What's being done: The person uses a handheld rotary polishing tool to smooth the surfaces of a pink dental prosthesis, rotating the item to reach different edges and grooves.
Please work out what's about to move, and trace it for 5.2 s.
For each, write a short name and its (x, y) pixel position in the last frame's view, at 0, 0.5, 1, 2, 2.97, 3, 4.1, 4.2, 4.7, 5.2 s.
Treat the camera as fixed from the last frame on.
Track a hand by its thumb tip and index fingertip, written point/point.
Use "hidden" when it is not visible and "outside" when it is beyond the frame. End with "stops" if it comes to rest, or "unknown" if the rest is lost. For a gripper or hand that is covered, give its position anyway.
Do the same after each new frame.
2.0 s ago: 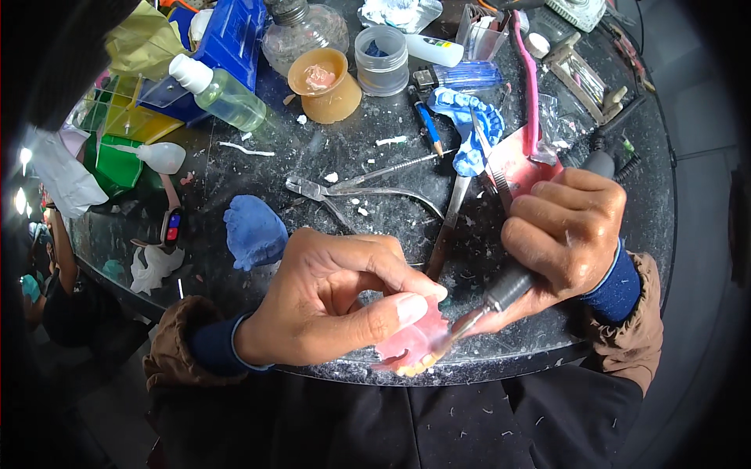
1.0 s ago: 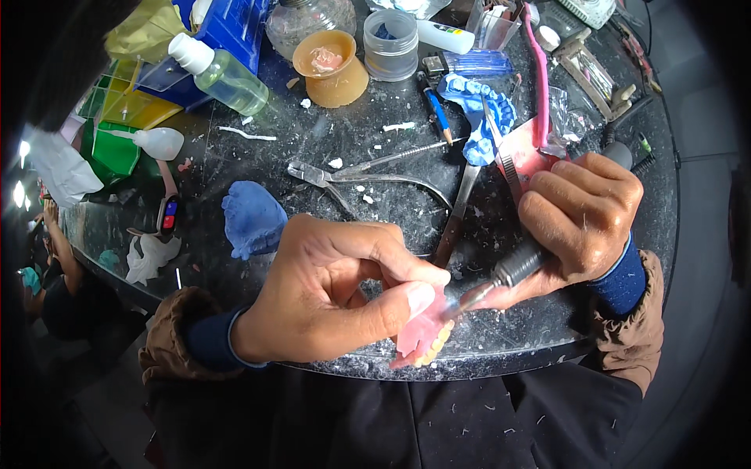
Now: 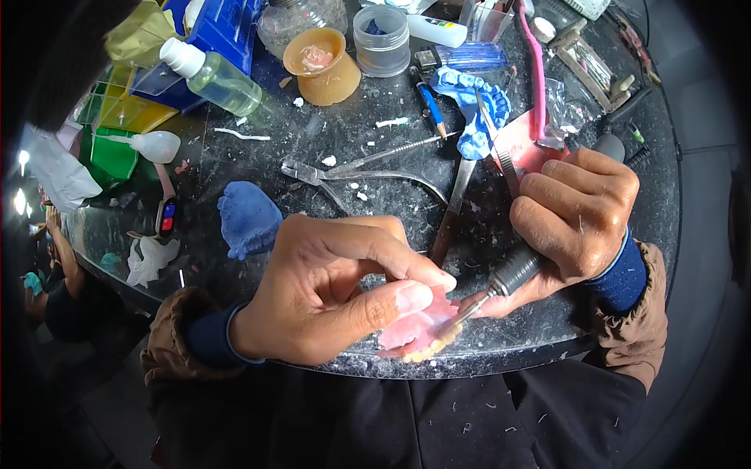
pink partial denture: (420, 329) (422, 320) (424, 265) (421, 223) (411, 204) (410, 199) (401, 234) stops
handheld rotary polishing tool: (519, 269) (574, 163) (615, 77) outside (590, 192) (579, 198) (510, 364) (603, 278) (553, 13) (652, 22)
left hand: (416, 298)/(439, 283) (405, 279)/(435, 264) (401, 255)/(416, 210) (383, 259)/(345, 253) (415, 261)/(358, 267) (415, 254)/(363, 261) (403, 410)/(398, 406) (281, 361)/(278, 368) (192, 411)/(163, 377) (197, 334)/(178, 279)
right hand: (467, 310)/(543, 228) (491, 223)/(583, 163) (581, 61)/(613, 66) outside (532, 224)/(579, 167) (520, 239)/(565, 180) (472, 385)/(565, 355) (540, 306)/(630, 284) (536, 24)/(528, 1) (604, 15)/outside

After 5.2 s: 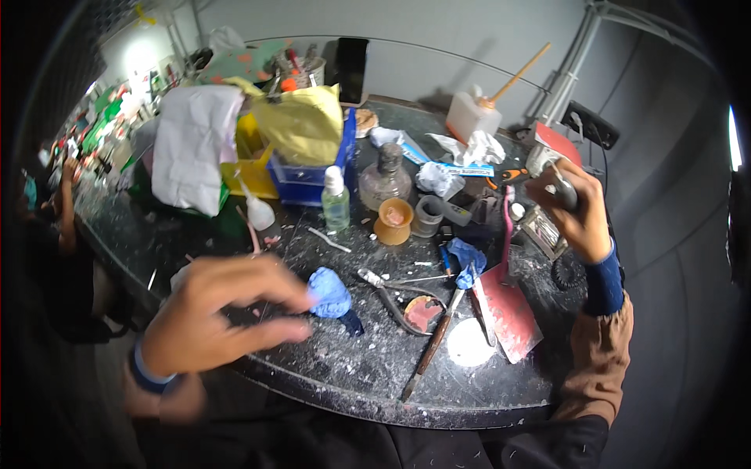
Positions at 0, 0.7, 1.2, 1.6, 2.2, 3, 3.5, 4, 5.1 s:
handheld rotary polishing tool: (566, 193) (551, 269) (566, 296) (558, 299) (555, 262) (548, 274) (538, 262) (519, 276) (518, 333)
small red sandpaper piece: hidden (488, 241) (505, 242) (506, 257) (497, 262) (492, 267) (494, 230) (480, 233) (475, 275)
left hand: (306, 338)/(307, 303) (482, 248)/(479, 249) (490, 254)/(490, 241) (494, 277)/(495, 266) (484, 276)/(482, 259) (486, 277)/(480, 261) (485, 234)/(480, 224) (487, 241)/(469, 237) (484, 285)/(458, 263)
right hand: (537, 197)/(538, 183) (497, 250)/(505, 230) (507, 255)/(520, 238) (506, 264)/(511, 247) (506, 279)/(501, 260) (493, 288)/(494, 263) (496, 270)/(522, 232) (510, 298)/(521, 256) (550, 323)/(490, 358)

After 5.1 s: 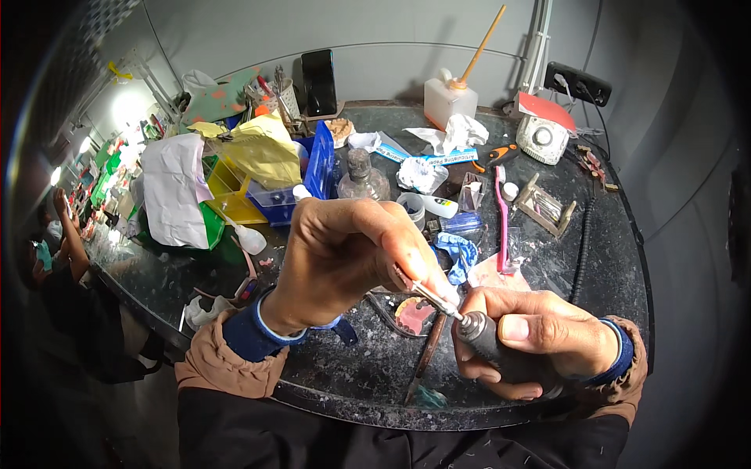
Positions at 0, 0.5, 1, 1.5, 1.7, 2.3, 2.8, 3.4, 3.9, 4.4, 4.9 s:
pink partial denture: (414, 314) (414, 314) (416, 316) (412, 315) (407, 325) (382, 273) (372, 262) (411, 326) (409, 333) (409, 337) (405, 341)
handheld rotary polishing tool: (483, 333) (477, 323) (541, 228) (523, 241) (525, 243) (544, 142) (553, 129) (475, 316) (471, 333) stops
small red sandpaper piece: (402, 277) (409, 278) (462, 237) (483, 219) (488, 221) hidden hidden (419, 361) (429, 378) (426, 387) (433, 377)
left hand: (403, 286)/(391, 265) (413, 262)/(412, 263) (406, 311)/(398, 294) (416, 328)/(421, 301) (412, 330)/(416, 309) (394, 266)/(396, 245) (381, 260)/(383, 237) (388, 317)/(423, 302) (393, 337)/(424, 323) (393, 339)/(419, 330) (391, 347)/(411, 334)
right hand: (509, 323)/(463, 359) (497, 316)/(469, 344) (532, 252)/(538, 230) (524, 258)/(524, 232) (525, 259)/(525, 236) (540, 148)/(542, 132) (538, 138)/(556, 131) (435, 343)/(478, 306) (435, 354)/(479, 315) stops

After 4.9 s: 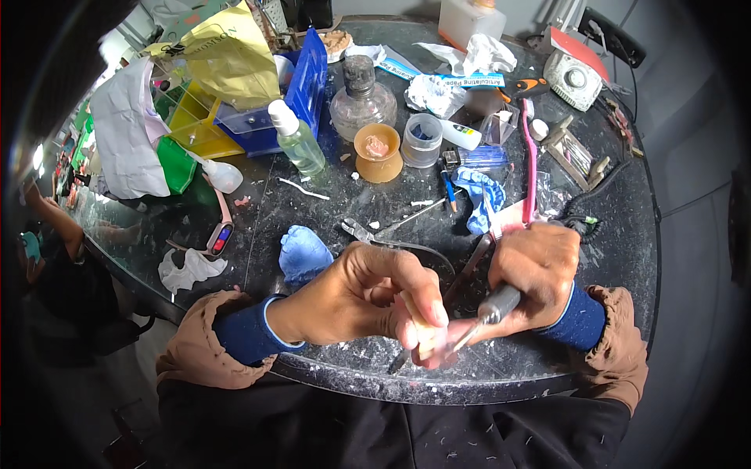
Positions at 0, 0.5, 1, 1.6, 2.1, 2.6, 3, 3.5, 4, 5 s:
pink partial denture: (426, 333) (426, 369) (423, 351) (422, 301) (421, 274) stops
handheld rotary polishing tool: (500, 304) (497, 307) (508, 293) (529, 170) (557, 141) (525, 101) (526, 100) (599, 107) (556, 140) (582, 154)
small red sandpaper piece: hidden hidden hidden hidden hidden hidden hidden (512, 120) (476, 156) (469, 169)
left hand: (405, 339)/(432, 317) (400, 382)/(417, 360) (408, 352)/(415, 324) (445, 316)/(460, 298) (432, 409)/(478, 386) (218, 418)/(206, 367) (289, 355)/(299, 315) (431, 134)/(448, 123) (453, 175)/(448, 166) (464, 187)/(461, 173)
right hand: (450, 333)/(512, 285) (449, 341)/(507, 293) (449, 332)/(515, 283) (498, 180)/(527, 177) (536, 149)/(557, 147) (514, 116)/(518, 104) (513, 112)/(519, 90) (545, 118)/(541, 107) (499, 155)/(492, 140) (497, 171)/(497, 156)

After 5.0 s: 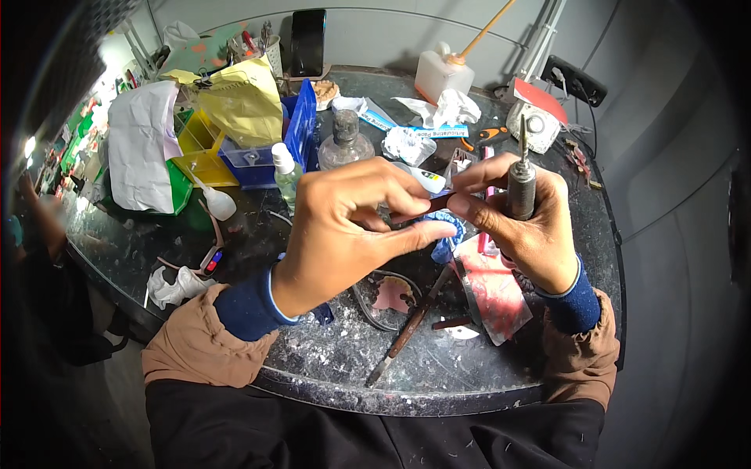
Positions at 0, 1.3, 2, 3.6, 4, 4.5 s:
pink partial denture: (393, 294) (393, 294) (393, 294) (393, 294) (405, 296) (425, 276)
handheld rotary polishing tool: (522, 189) (519, 215) (527, 220) (483, 214) (500, 234) (542, 231)
small red sandpaper piece: (432, 205) (451, 211) (456, 216) (434, 182) (470, 205) (462, 252)
left hand: (428, 220)/(425, 208) (445, 223)/(440, 201) (447, 234)/(447, 211) (415, 193)/(420, 152) (400, 310)/(395, 289) (415, 289)/(425, 253)
right hand: (453, 207)/(454, 195) (458, 231)/(451, 215) (465, 239)/(459, 221) (485, 238)/(486, 210) (500, 250)/(503, 231) (527, 239)/(529, 232)

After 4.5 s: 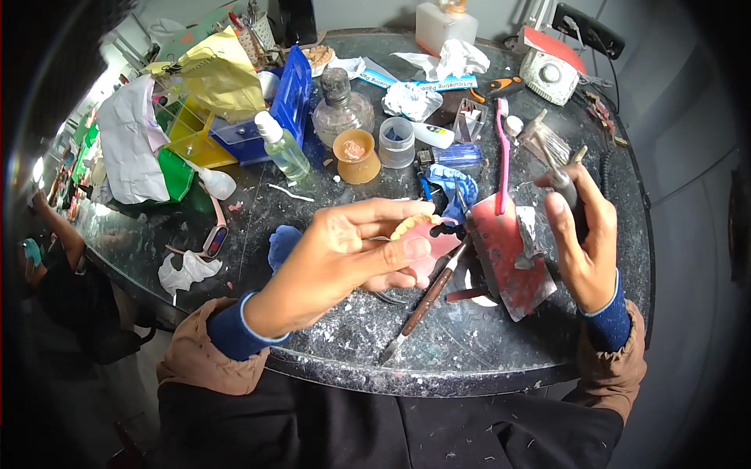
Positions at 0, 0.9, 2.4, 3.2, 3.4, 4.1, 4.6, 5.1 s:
pink partial denture: (428, 242) (430, 284) (429, 286) (435, 290) (435, 291) (435, 297) (431, 291) (429, 298)
handheld rotary polishing tool: (563, 188) (496, 299) (483, 298) (483, 312) (486, 302) (489, 307) (488, 291) (493, 286)
small red sandpaper piece: (472, 214) (449, 320) (433, 313) (433, 346) (437, 330) (441, 344) hidden hidden
left hand: (416, 258)/(429, 216) (407, 299)/(427, 249) (416, 307)/(433, 250) (414, 311)/(431, 258) (419, 309)/(435, 257) (415, 313)/(435, 263) (422, 315)/(436, 254) (424, 331)/(429, 247)
right hand: (546, 196)/(548, 188) (449, 320)/(507, 295) (439, 322)/(492, 292) (447, 329)/(496, 293) (447, 320)/(499, 286) (451, 324)/(500, 290) (445, 316)/(498, 282) (448, 317)/(501, 278)

